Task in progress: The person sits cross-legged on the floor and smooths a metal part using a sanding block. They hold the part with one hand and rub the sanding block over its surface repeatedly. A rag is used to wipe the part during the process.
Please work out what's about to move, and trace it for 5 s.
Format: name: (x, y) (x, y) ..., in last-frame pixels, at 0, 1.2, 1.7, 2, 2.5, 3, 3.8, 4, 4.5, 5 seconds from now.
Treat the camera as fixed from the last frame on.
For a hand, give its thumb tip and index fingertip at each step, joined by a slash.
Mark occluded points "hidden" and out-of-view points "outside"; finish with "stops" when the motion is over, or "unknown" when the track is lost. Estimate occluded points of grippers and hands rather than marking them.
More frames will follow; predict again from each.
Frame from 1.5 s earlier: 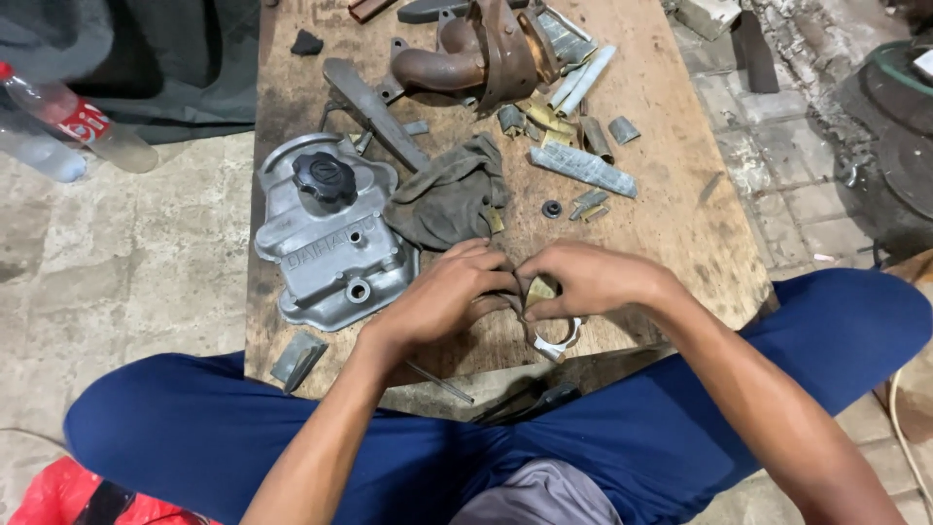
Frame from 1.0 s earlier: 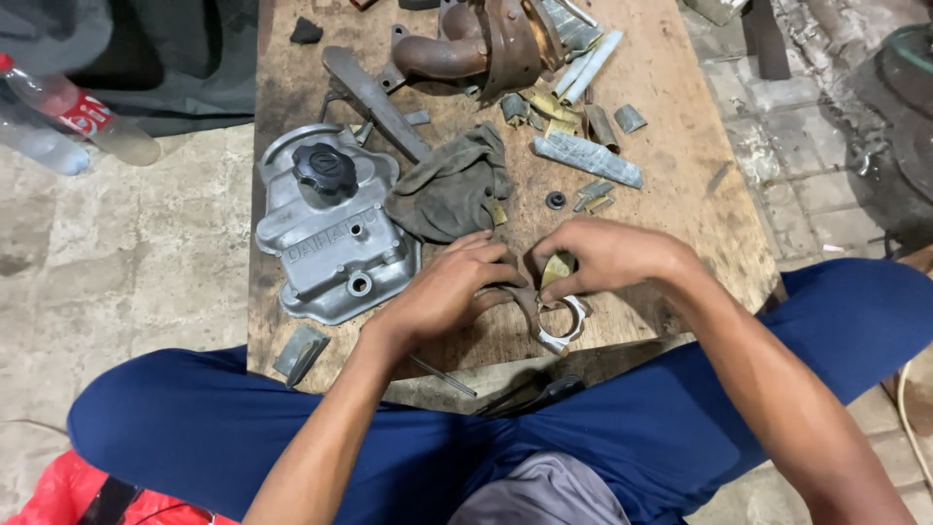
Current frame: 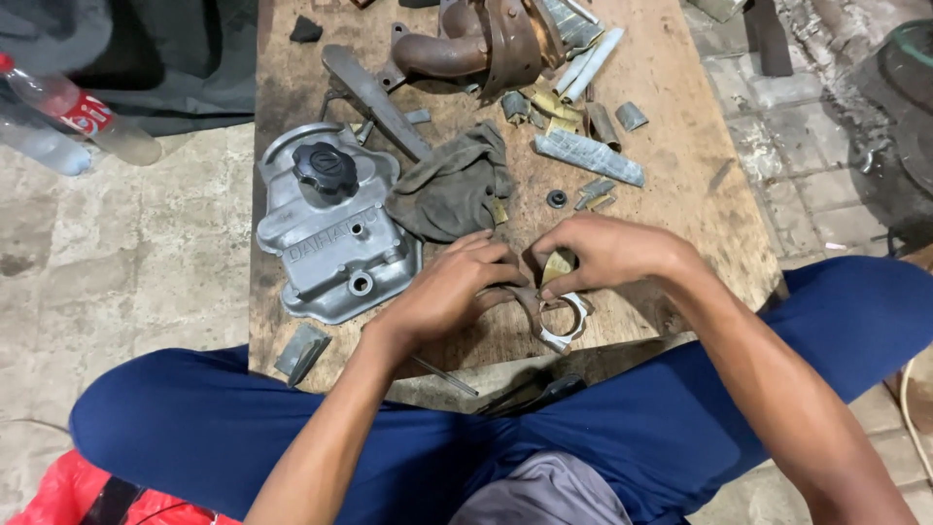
yellowish sanding block: (557, 267) (547, 279) (556, 268) (551, 273) (556, 270) (550, 278) (562, 264) (549, 280) (552, 265) (578, 224)
right hand: (548, 297)/(534, 276) (536, 315)/(526, 288) (542, 304)/(533, 284) (538, 309)/(529, 288) (545, 308)/(533, 279) (540, 313)/(528, 288) (549, 300)/(536, 274) (536, 315)/(528, 289) (541, 303)/(532, 284) (568, 244)/(561, 227)

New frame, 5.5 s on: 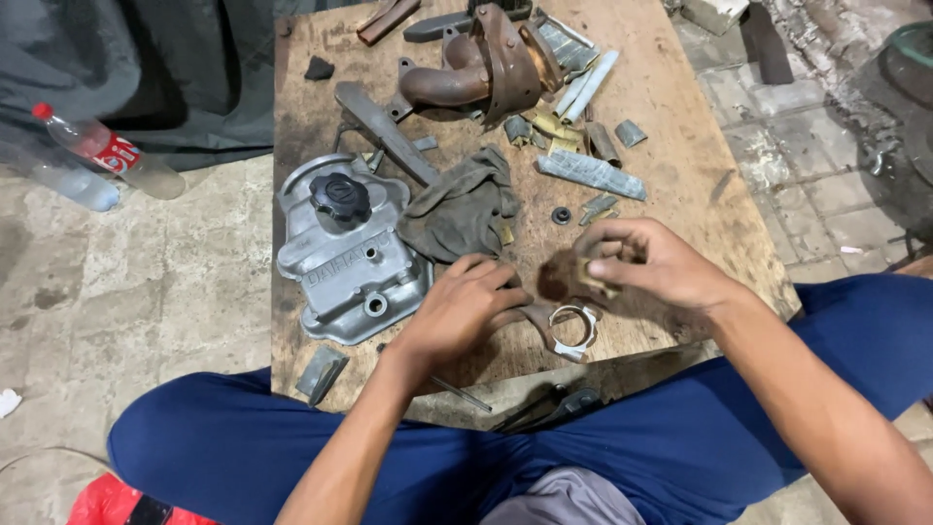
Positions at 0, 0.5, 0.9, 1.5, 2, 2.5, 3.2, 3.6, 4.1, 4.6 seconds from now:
yellowish sanding block: (599, 268) (624, 255) (595, 254) (527, 246) (534, 228) (562, 227) (525, 245) (557, 232) (582, 203) (536, 237)
dirty grey-green rag: (462, 209) (462, 209) (465, 205) (487, 228) (488, 226) (498, 225) (487, 220) (490, 226) stops
left hand: (523, 322)/(518, 305) (526, 314)/(508, 295) (486, 265)/(463, 240) (502, 308)/(505, 279) (498, 305)/(504, 276) (498, 320)/(520, 303) (495, 318)/(518, 303) (499, 322)/(518, 307) (491, 327)/(518, 310) (469, 311)/(507, 301)
right hand: (589, 269)/(574, 257) (638, 228)/(604, 240) (583, 220)/(581, 208) (504, 257)/(506, 237) (521, 230)/(519, 220) (553, 247)/(542, 216) (511, 258)/(506, 237) (548, 250)/(535, 222) (593, 193)/(604, 208) (534, 233)/(524, 216)

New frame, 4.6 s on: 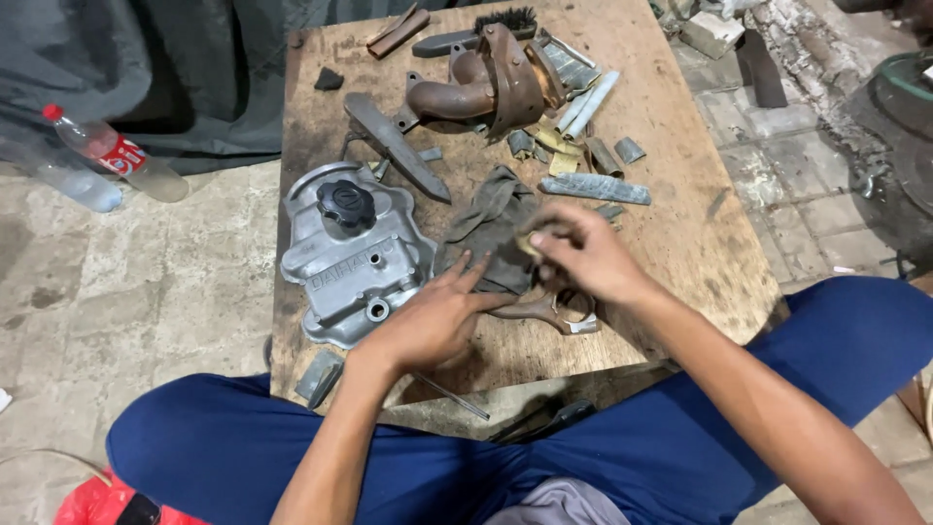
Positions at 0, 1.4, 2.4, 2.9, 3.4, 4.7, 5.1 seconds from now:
yellowish sanding block: (536, 242) hidden (549, 206) (625, 224) (598, 263) (577, 280) (578, 284)
left hand: (469, 312)/(507, 304) (463, 314)/(489, 291) (501, 331)/(494, 300) (534, 335)/(523, 296) stops
right hand: (534, 237)/(526, 221) (518, 242)/(502, 245) (554, 212)/(535, 185) (608, 234)/(605, 213) (591, 273)/(574, 246) (569, 294)/(558, 276) (567, 301)/(566, 289)

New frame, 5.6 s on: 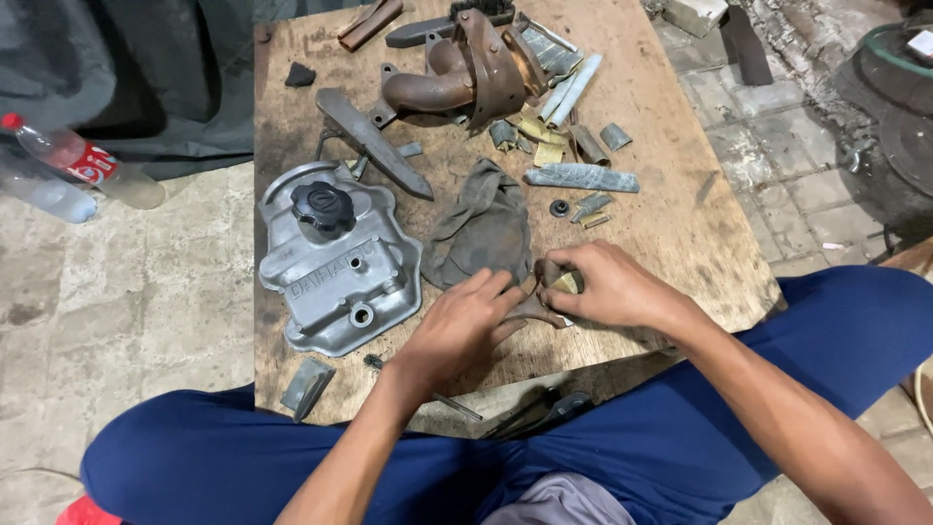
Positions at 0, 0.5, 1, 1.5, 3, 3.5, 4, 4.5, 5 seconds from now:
yellowish sanding block: (566, 283) (567, 275) (568, 275) (569, 285) (571, 284) (583, 269) (574, 287) (566, 285) (567, 280)

